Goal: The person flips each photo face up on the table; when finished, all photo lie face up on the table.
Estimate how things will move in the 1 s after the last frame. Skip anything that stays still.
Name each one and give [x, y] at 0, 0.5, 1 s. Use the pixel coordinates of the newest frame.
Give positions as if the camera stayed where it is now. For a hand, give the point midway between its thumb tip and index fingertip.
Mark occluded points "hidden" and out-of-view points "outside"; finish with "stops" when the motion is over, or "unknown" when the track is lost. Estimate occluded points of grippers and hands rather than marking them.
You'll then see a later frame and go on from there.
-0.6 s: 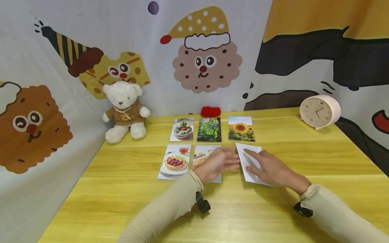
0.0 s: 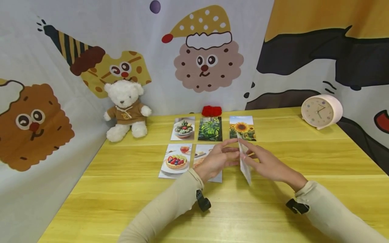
left hand: [241, 146] [245, 146] [241, 154]
right hand: [241, 147] [243, 143] [254, 147]

